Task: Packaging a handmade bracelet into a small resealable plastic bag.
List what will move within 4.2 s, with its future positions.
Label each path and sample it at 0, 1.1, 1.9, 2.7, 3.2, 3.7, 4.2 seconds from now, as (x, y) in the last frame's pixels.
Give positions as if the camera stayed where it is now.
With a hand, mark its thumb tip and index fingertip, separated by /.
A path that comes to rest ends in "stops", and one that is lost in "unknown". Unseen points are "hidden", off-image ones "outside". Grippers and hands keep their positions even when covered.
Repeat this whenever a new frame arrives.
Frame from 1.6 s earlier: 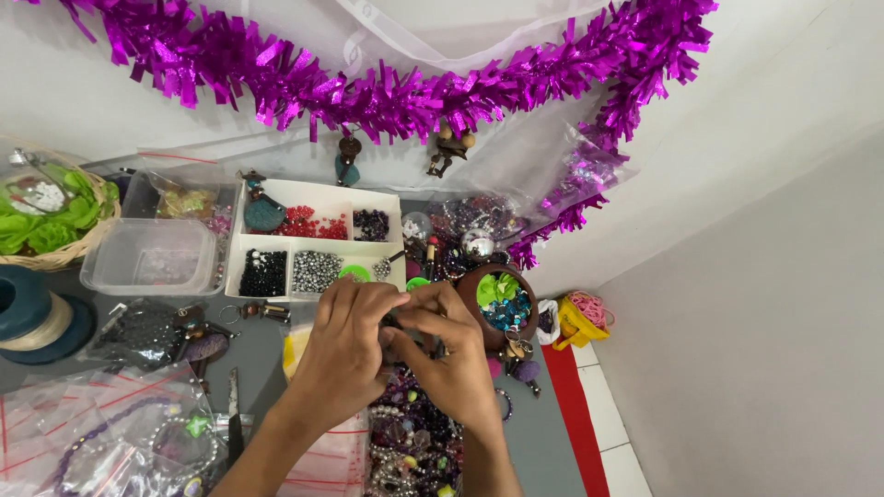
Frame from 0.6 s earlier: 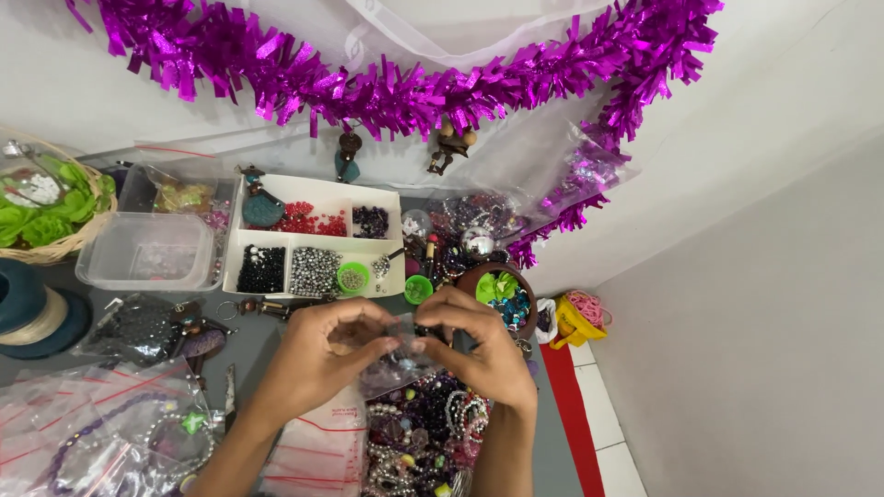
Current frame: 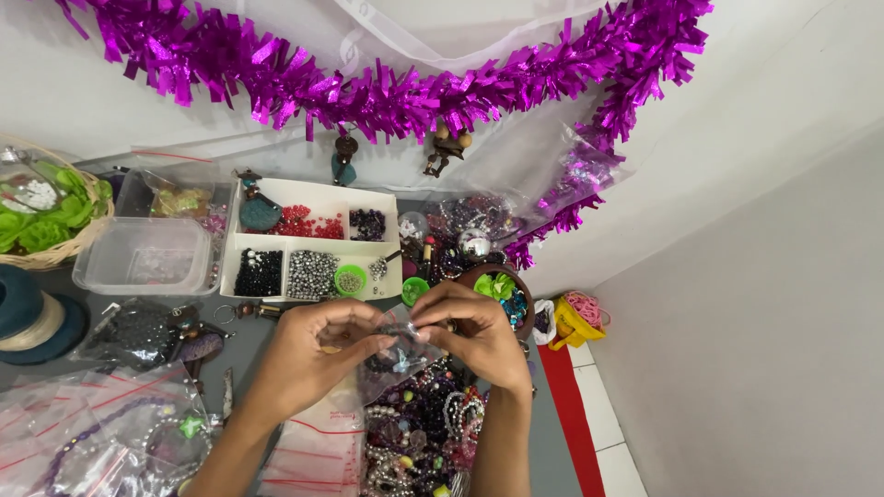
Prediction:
small clear zip bag with red stripe: (398, 353) (381, 314) (392, 285) (350, 281) (351, 270) (386, 309) (386, 318)
black beaded bracelet: (396, 345) (379, 335) (385, 314) (364, 301) (360, 304) (381, 338) (384, 339)
left hand: (389, 346)/(392, 328) (367, 316)/(377, 302) (362, 318)/(376, 311) (363, 309)/(357, 278) (355, 309)/(354, 279) (387, 352)/(383, 323) (362, 309)/(360, 296)
right hand: (417, 334)/(413, 325) (413, 330)/(411, 307) (419, 307)/(418, 288) (406, 313)/(406, 300) (405, 311)/(403, 288) (429, 290)/(426, 282) (421, 301)/(414, 293)

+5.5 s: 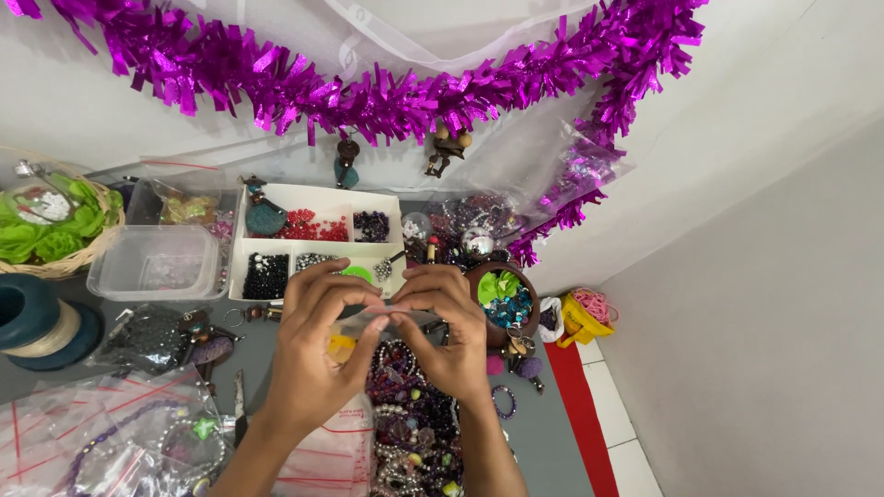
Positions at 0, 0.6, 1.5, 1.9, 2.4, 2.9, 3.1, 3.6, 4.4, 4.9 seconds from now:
left hand: (385, 317)/(379, 308) (368, 316)/(372, 310) (350, 304)/(347, 302) (357, 310)/(355, 305) (380, 321)/(380, 314) (379, 322)/(379, 311) (365, 317)/(365, 306) (344, 309)/(341, 302) (360, 316)/(369, 287) (373, 322)/(372, 313)
right hand: (387, 312)/(393, 306) (387, 314)/(390, 309) (409, 310)/(408, 299) (410, 317)/(410, 293) (393, 324)/(398, 304) (399, 315)/(401, 310) (398, 311)/(399, 310) (414, 307)/(412, 304) (401, 311)/(409, 299) (390, 312)/(393, 312)

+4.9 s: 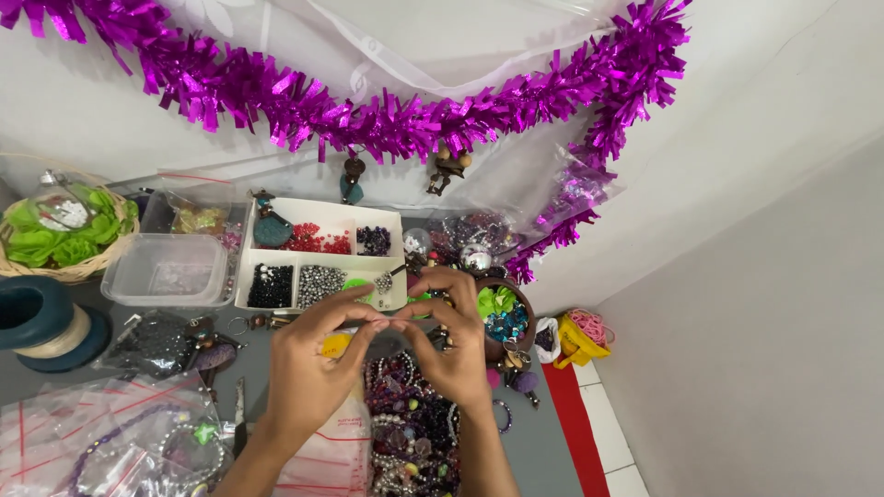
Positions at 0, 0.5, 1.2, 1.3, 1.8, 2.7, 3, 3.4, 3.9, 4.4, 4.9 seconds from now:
small clear zip bag with red stripe: (388, 329) (392, 331) (383, 287) (385, 285) (422, 322) (418, 287) (420, 288) (410, 301) (407, 300) (408, 302) (411, 330)
black beaded bracelet: hidden hidden (377, 321) (382, 316) (395, 317) (388, 286) (391, 291) (382, 317) (384, 315) (383, 319) (392, 339)
left hand: (379, 326)/(379, 317) (362, 317)/(363, 304) (341, 319)/(346, 275) (356, 333)/(359, 293) (328, 283)/(364, 266) (365, 316)/(367, 284) (359, 314)/(366, 287) (365, 318)/(373, 300) (362, 308)/(370, 296) (355, 307)/(368, 299) (366, 327)/(377, 318)
right hand: (396, 317)/(398, 317) (416, 310)/(424, 310) (409, 317)/(405, 313) (415, 312)/(412, 307) (425, 305)/(423, 298) (455, 292)/(450, 281) (469, 289)/(458, 279) (457, 287)/(455, 282) (453, 283)/(449, 285) (458, 288)/(452, 290) (456, 297)/(453, 292)

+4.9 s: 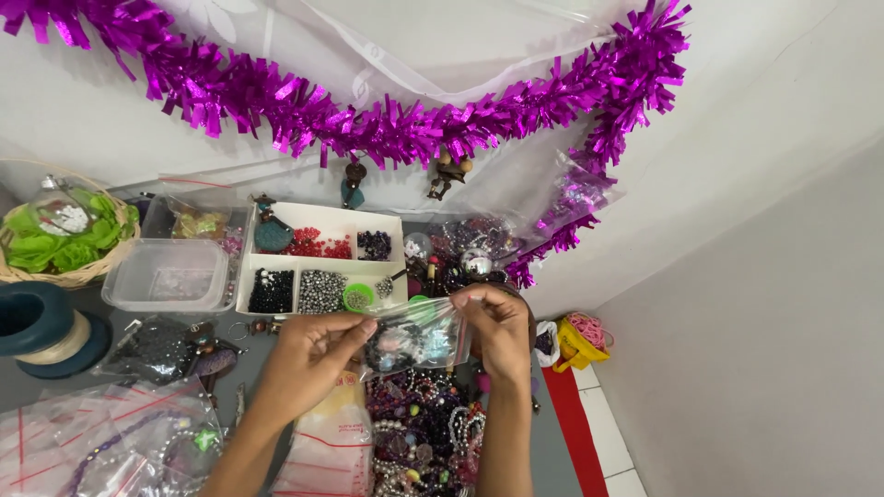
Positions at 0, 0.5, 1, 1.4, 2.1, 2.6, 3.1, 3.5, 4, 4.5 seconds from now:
small clear zip bag with red stripe: (414, 335) (408, 303) (411, 291) (411, 291) (413, 290) (405, 282) (391, 288) stops
black beaded bracelet: (395, 345) (385, 319) (384, 303) (386, 310) (400, 321) (399, 317) (388, 325) (390, 335) (387, 331) (383, 329)
left hand: (369, 333)/(380, 324) (355, 317)/(365, 302) (370, 348)/(353, 276) (380, 362)/(368, 296) (408, 346)/(404, 304) (382, 329)/(380, 304) (372, 331)/(373, 308) stops
right hand: (459, 302)/(456, 297) (449, 320)/(442, 313) (454, 309)/(451, 311) (459, 302)/(455, 308) (434, 302)/(431, 300) (427, 313)/(425, 300) (417, 316)/(416, 302) (414, 322)/(414, 311) (420, 319)/(417, 305) (429, 311)/(427, 313)

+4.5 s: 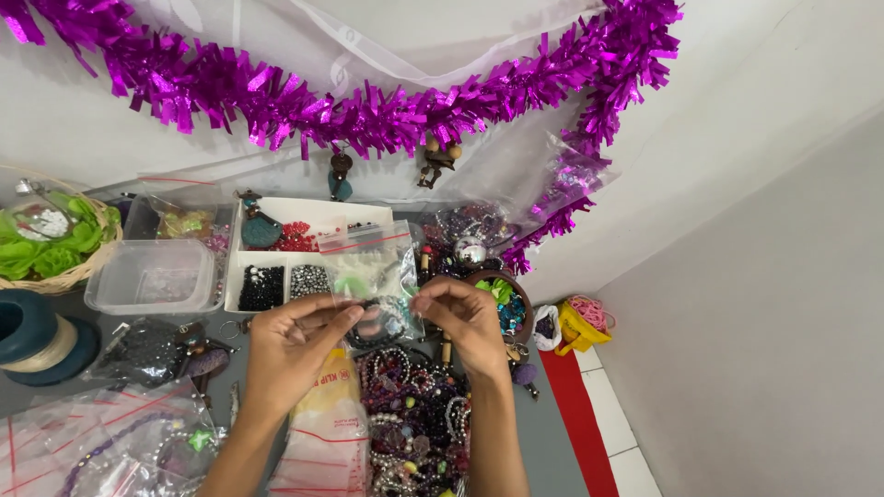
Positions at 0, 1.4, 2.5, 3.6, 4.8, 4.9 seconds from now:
small clear zip bag with red stripe: (373, 283) (390, 344) (169, 445) stops
black beaded bracelet: (373, 323) (376, 362) (170, 473) stops
left hand: (360, 323)/(363, 301) (370, 334)/(369, 327) (97, 429)/(36, 379) outside/(311, 482) (370, 319)/(367, 309) (371, 316)/(363, 310)
right hand: (417, 303)/(415, 305) (416, 322)/(416, 320) (451, 295)/(442, 299) (453, 297)/(443, 302) (367, 323)/(373, 306) (367, 322)/(371, 303)

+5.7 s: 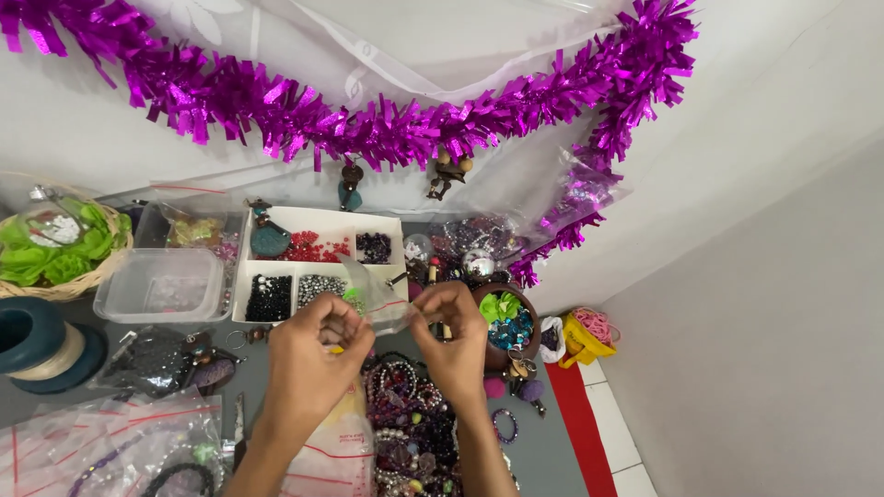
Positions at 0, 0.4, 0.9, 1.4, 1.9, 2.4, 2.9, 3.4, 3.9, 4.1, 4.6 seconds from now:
empty clear zip bag: (373, 297) (383, 295) (389, 321) (384, 309) (386, 308) (379, 317) (347, 311) (348, 311) (344, 319) stops
small silver beaded bracelet: (396, 378) (396, 378) (396, 378) (396, 378) (396, 378) (396, 378) (396, 378) (396, 378) (405, 378) (419, 379) (387, 351)
left hand: (370, 330)/(361, 331) (410, 341)/(404, 336) (352, 327)/(353, 317) (346, 325)/(333, 288) (415, 385)/(380, 272) (400, 342)/(387, 285) (374, 341)/(349, 271) (370, 337)/(352, 266) (367, 350)/(349, 276) stops
right hand: (411, 311)/(424, 310) (400, 320)/(398, 303) (438, 335)/(428, 308) (435, 326)/(433, 327) (410, 329)/(409, 323) (424, 329)/(395, 307) (436, 325)/(420, 321) (419, 380)/(404, 343) (421, 379)/(405, 350) (429, 386)/(411, 356) (421, 393)/(418, 377)

